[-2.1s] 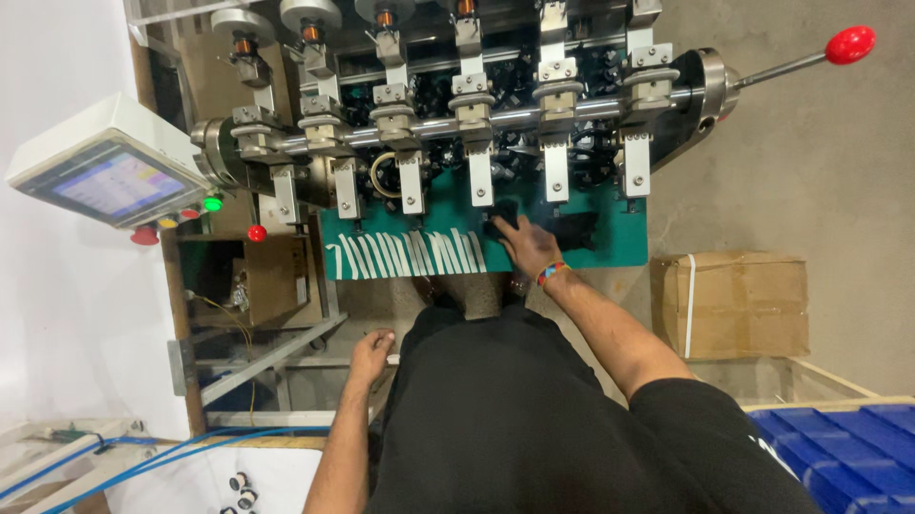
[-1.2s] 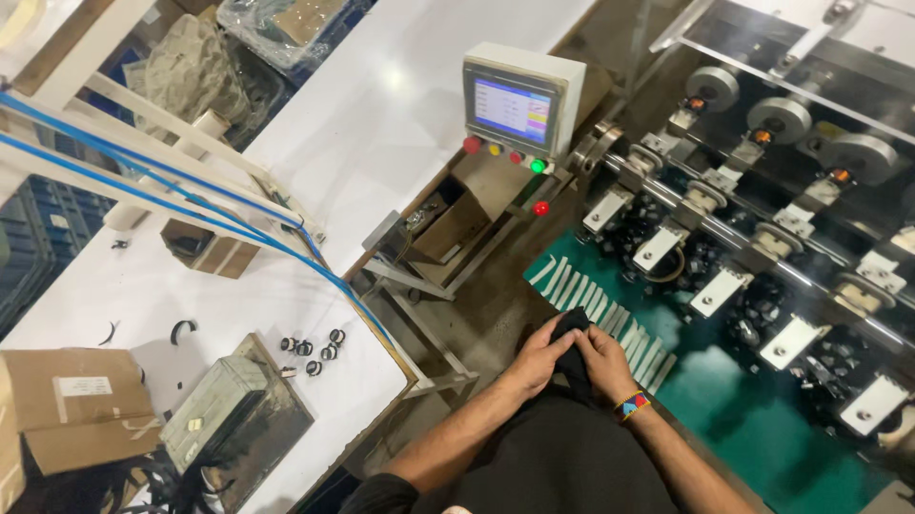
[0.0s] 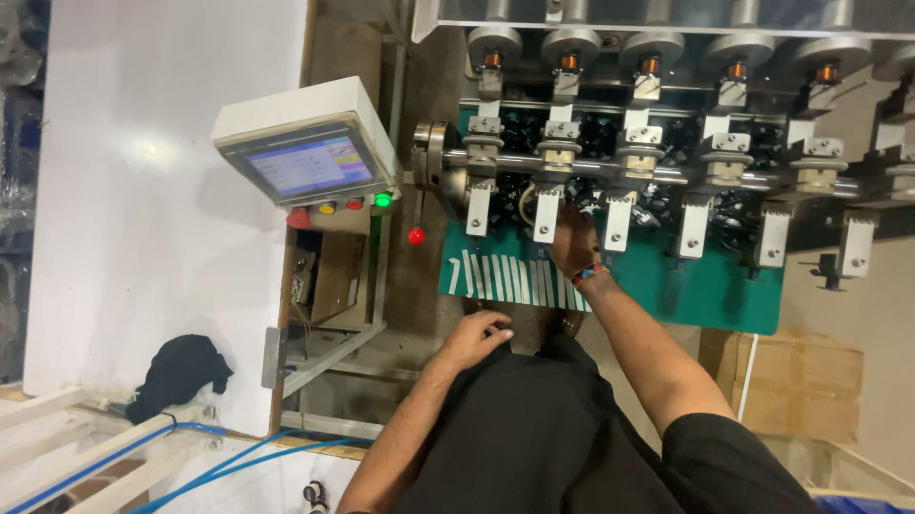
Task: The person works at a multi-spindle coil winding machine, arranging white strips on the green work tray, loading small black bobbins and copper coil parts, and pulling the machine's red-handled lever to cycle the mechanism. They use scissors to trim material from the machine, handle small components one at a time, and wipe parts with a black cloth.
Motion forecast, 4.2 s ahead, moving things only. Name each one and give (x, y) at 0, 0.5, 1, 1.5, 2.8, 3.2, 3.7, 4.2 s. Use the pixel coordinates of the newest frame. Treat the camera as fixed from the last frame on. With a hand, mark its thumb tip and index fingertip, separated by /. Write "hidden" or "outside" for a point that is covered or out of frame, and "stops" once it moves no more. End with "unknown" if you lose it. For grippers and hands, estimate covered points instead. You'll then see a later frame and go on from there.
roll of cream masking tape: (539, 206) (546, 208) (562, 199) (671, 309) (673, 342) (659, 354) (679, 351) (665, 352)
left hand: (507, 333)/(505, 320) (521, 328)/(518, 318) (542, 313)/(539, 308) (568, 259)/(571, 252) (656, 342)/(653, 334) (650, 353)/(639, 337) (674, 291)/(673, 274) (665, 314)/(668, 269)
right hand: (544, 227)/(545, 215) (537, 208)/(544, 193) (572, 226)/(568, 216) (660, 331)/(666, 324) (664, 352)/(670, 344) (653, 360)/(652, 353) (681, 332)/(657, 352) (653, 339)/(653, 344)

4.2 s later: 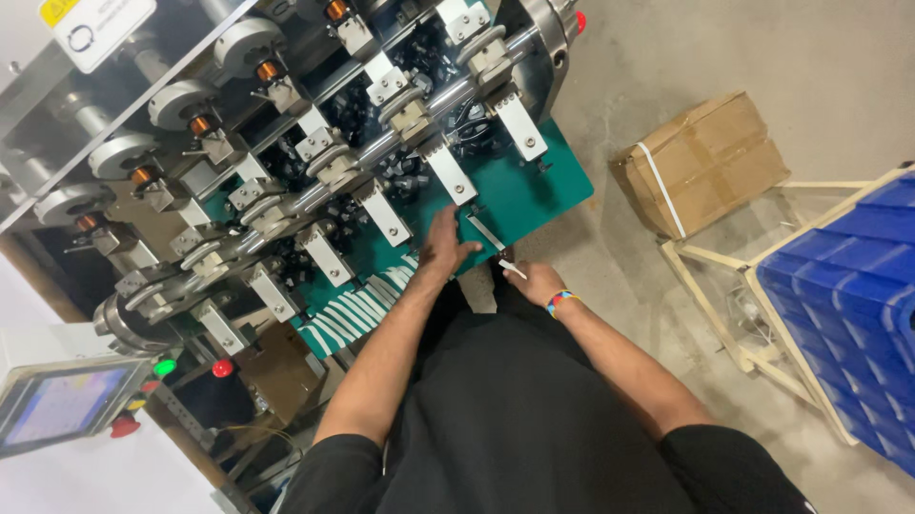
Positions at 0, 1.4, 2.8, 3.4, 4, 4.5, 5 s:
roll of cream masking tape: (513, 268) (500, 277) (485, 285) (481, 282) (479, 273) (485, 284) (479, 292)
left hand: (485, 242)/(461, 201) (473, 236)/(460, 236) (473, 281)/(457, 265) (461, 261)/(446, 255) (454, 242)/(441, 240) unknown
right hand: (495, 266)/(505, 265) (491, 263)/(487, 284) (467, 296)/(466, 280) (479, 282)/(478, 293) (468, 271)/(469, 278) (469, 295)/(475, 280) (458, 294)/(457, 284)

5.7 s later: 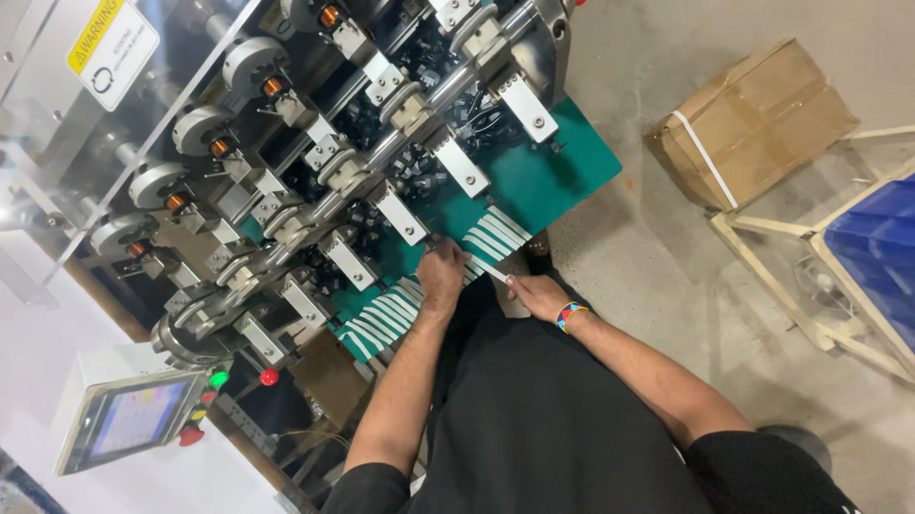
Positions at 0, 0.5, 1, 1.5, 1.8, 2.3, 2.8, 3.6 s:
roll of cream masking tape: (510, 284) (513, 291) (515, 299) (507, 286) (501, 283) (518, 286) (522, 246) (318, 255)
left hand: (473, 247)/(460, 248) (470, 240)/(449, 223) (482, 260)/(467, 259) (508, 291)/(494, 282) (475, 252)/(466, 253) (462, 243)/(453, 234) (428, 348)/(428, 348) (460, 367)/(468, 364)
right hand: (499, 272)/(503, 295) (492, 269)/(506, 279) (490, 311)/(495, 298) (485, 301)/(484, 278) (483, 282)/(483, 284) (497, 283)/(516, 290) (510, 272)/(515, 263) (505, 284)/(500, 279)

